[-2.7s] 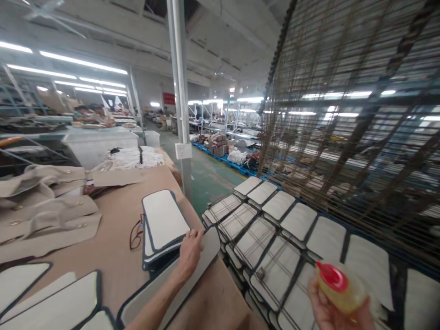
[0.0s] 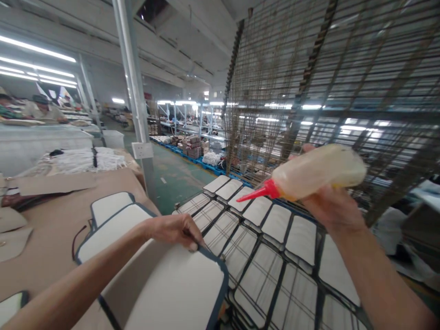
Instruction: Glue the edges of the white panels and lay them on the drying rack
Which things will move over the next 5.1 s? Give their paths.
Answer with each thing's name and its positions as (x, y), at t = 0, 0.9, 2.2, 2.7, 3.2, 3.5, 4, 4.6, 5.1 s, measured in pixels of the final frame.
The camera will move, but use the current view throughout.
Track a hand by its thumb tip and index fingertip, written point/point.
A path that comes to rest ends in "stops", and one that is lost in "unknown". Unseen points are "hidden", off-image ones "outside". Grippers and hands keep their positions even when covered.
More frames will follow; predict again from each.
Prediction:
white panel with dark trim: (155, 282) (105, 326) outside (55, 329) outside outside (64, 327) (67, 318) (83, 307)
glue bottle with red nozzle: (313, 173) (239, 206) (236, 205) (243, 207) (242, 213) (243, 216) (242, 223) (242, 228) (248, 227)
left hand: (202, 252)/(210, 255) (176, 275)/(189, 273) (160, 263)/(173, 263) (148, 247)/(160, 252) (147, 239)/(157, 246) (148, 239)/(157, 247) (148, 238)/(153, 247) (141, 234)/(146, 242) (138, 226)/(141, 233)
right hand: (302, 184)/(300, 157) (248, 205)/(234, 184) (244, 207)/(239, 183) (249, 211)/(246, 183) (247, 216)/(247, 185) (247, 219)/(246, 191) (247, 226)/(243, 198) (248, 233)/(247, 203) (250, 232)/(253, 204)

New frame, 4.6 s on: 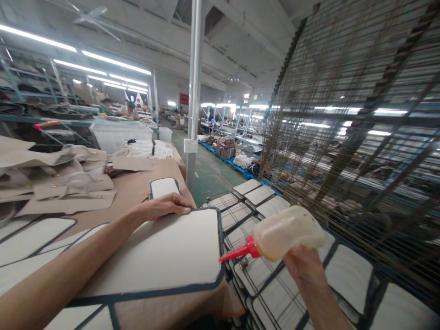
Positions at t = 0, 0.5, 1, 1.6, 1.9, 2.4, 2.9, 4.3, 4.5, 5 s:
white panel with dark trim: (148, 255) (154, 253) (168, 251) (176, 253) (177, 256) (177, 256) (183, 246) (191, 229) (191, 227) (187, 222)
glue bottle with red nozzle: (284, 234) (289, 235) (288, 232) (279, 227) (274, 226) (267, 230) (264, 230) (258, 237) (257, 239) (253, 241)
left hand: (194, 213)/(194, 221) (190, 207)/(190, 213) (191, 205)/(192, 207) (192, 212)/(190, 210) (191, 212)/(186, 213) (192, 208)/(186, 210) (196, 199)/(189, 201) (199, 188)/(196, 191) (197, 188)/(194, 189) (190, 185)/(186, 185)
right hand: (292, 239)/(290, 210) (293, 240)/(297, 214) (288, 235)/(301, 219) (281, 228)/(290, 218) (277, 227)/(286, 215) (269, 229)/(278, 215) (267, 230)/(277, 213) (261, 240)/(270, 217) (260, 241)/(268, 218) (256, 246)/(258, 222)

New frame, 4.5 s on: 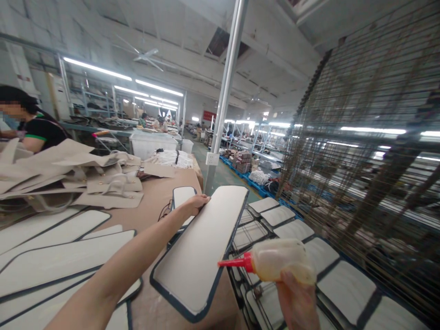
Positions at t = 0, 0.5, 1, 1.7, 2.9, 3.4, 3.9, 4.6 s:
white panel with dark trim: (208, 238) (204, 232) (206, 234) (212, 224) (242, 211) (252, 217) (263, 224) (248, 218)
glue bottle with red nozzle: (278, 262) (274, 264) (284, 243) (284, 262) (349, 306) (362, 291) (294, 268) (273, 250)
left hand: (217, 199)/(213, 201) (210, 196)/(207, 196) (216, 194)/(212, 195) (217, 189)/(215, 188) (233, 180)/(233, 182) unknown
right hand: (282, 264)/(291, 241) (278, 269)/(279, 244) (285, 244)/(297, 225) (287, 267)/(294, 241) (354, 312)/(373, 308) (382, 306)/(362, 288) (308, 274)/(296, 265) (285, 254)/(278, 246)

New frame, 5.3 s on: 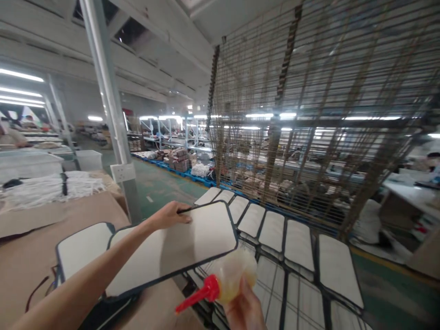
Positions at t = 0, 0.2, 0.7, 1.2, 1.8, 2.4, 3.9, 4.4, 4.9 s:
white panel with dark trim: (175, 246) (169, 260) (165, 286) (159, 294) (160, 292) (150, 288) (188, 274) (193, 273) (194, 272)
glue bottle with red nozzle: (230, 276) (282, 247) (293, 222) (293, 227) (294, 238) (294, 249) (298, 255) (289, 258) (287, 257)
left hand: (193, 221)/(194, 220) (194, 230)/(194, 232) (195, 247)/(198, 249) (190, 252)/(200, 251) (184, 249)/(190, 253) (176, 247)/(185, 250) (196, 237)/(202, 235) (201, 233)/(205, 238) (202, 233)/(204, 237)
right hand: (245, 275)/(238, 265) (294, 250)/(286, 239) (301, 225)/(298, 207) (301, 232)/(295, 208) (302, 246)/(290, 216) (301, 260)/(291, 225) (298, 258)/(309, 242) (290, 260)/(300, 242) (288, 258)/(296, 241)

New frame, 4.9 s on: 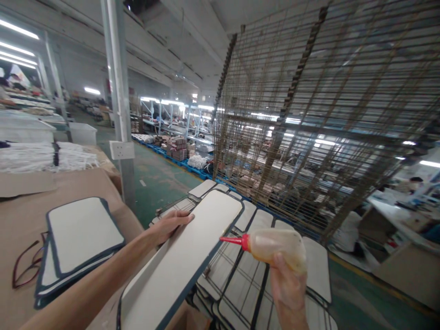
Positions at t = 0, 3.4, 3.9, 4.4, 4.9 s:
white panel with dark trim: (186, 252) (152, 230) (124, 283) (137, 271) (145, 261)
glue bottle with red nozzle: (274, 247) hidden (220, 221) (201, 248) (196, 255)
left hand: (197, 218)/(198, 223) (129, 236)/(131, 223) (115, 249)/(128, 233) (142, 236)/(149, 225) (148, 232)/(158, 217)

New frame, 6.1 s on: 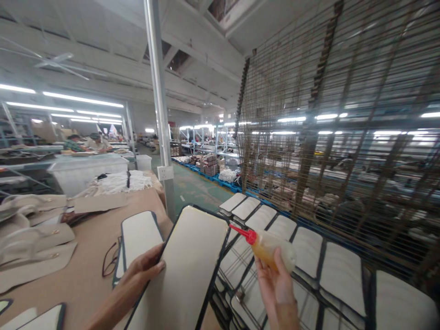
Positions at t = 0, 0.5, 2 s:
white panel with dark trim: (182, 278) (182, 276) (191, 281)
glue bottle with red nozzle: (272, 250) (272, 250) (257, 234)
left hand: (168, 259)/(175, 242) (168, 260)/(173, 245) (179, 261)/(186, 245)
right hand: (277, 246)/(276, 244) (277, 246)/(277, 243) (260, 231)/(266, 226)

